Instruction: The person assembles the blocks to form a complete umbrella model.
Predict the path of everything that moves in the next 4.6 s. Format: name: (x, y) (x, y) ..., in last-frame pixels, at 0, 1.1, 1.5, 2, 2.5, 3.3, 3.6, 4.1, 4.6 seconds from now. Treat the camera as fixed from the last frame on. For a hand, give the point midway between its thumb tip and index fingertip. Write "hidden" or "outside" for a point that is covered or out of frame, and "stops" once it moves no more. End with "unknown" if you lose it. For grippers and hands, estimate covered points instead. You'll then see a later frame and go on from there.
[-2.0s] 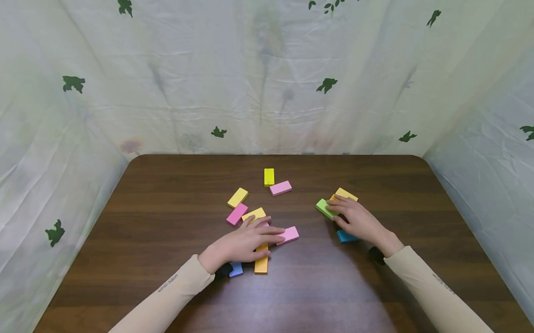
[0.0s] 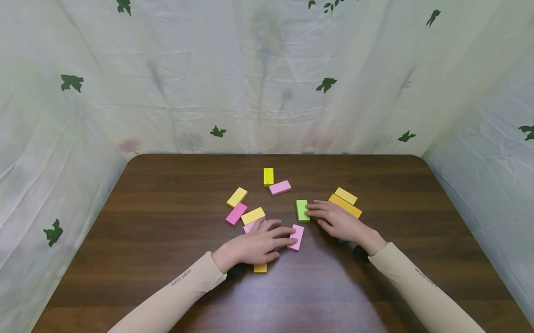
teal blue block: (345, 237) (345, 237) (345, 237) (345, 237) (345, 237) (349, 234) (344, 233) (330, 234) (325, 236)
left hand: (280, 247) (289, 250) (287, 243) (285, 238) (283, 236) (282, 233) (282, 232) unknown
right hand: (303, 217) (300, 219) (303, 217) (315, 218) (330, 223) (335, 233) (329, 233) (316, 234) (313, 231)

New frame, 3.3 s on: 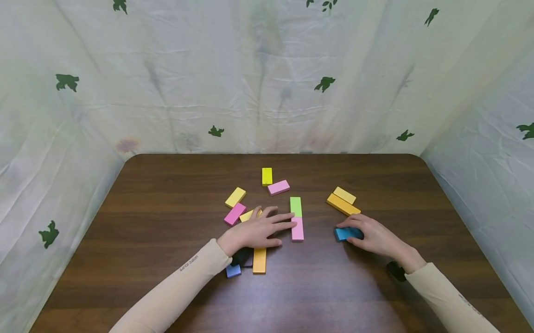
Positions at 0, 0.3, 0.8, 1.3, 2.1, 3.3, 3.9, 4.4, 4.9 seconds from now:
teal blue block: (348, 234) (343, 233) (329, 234) (324, 236) (318, 243) (306, 255) (300, 254) stops
right hand: (334, 233) (328, 233) (315, 233) (312, 231) (311, 240) (299, 258) (293, 257) stops

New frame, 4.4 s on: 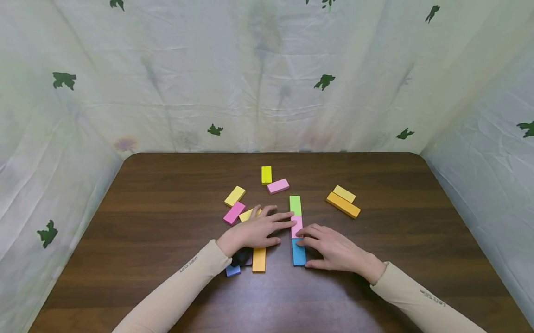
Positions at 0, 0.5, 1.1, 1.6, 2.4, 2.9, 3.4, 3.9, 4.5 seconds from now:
right hand: (292, 255) (291, 254) (293, 250) (311, 225) (333, 209) (336, 207) (334, 207) (332, 207) (328, 204)

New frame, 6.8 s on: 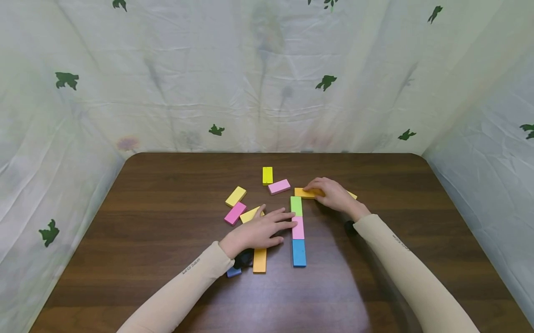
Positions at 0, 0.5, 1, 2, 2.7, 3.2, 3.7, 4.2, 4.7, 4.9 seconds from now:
long orange block: (259, 255) (259, 255) (259, 255) (259, 255) (260, 253) (268, 254) (269, 254) (272, 258) (273, 245) (271, 235)

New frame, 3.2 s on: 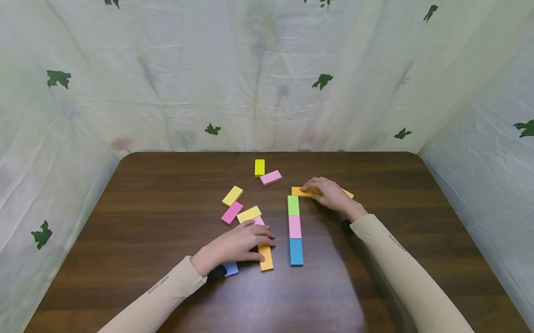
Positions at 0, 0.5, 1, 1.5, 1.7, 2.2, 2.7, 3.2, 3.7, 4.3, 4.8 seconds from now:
long orange block: (264, 253) (266, 254) (269, 258) (270, 245) (268, 235) (265, 208) (271, 192) (275, 189) (278, 188) (282, 191) (284, 192)
left hand: (261, 253) (261, 254) (263, 256) (262, 243) (260, 234) (257, 208) (263, 191) (267, 188) (270, 187) (274, 196) (277, 200)

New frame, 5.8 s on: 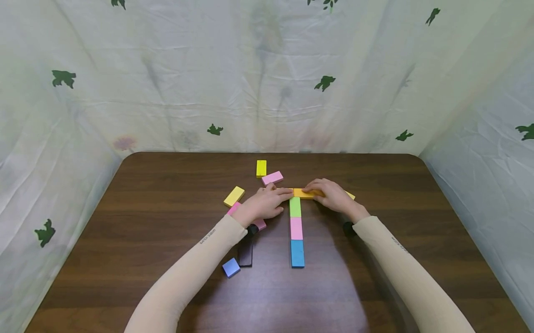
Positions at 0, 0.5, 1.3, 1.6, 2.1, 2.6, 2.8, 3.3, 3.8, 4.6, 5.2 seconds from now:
pale yellow block: (351, 195) (351, 195) (351, 195) (351, 195) (343, 195) (336, 190) (333, 188) stops
right hand: (300, 194) (301, 194) (315, 191) (325, 191) (331, 193) (324, 188) (321, 187) (322, 186) stops

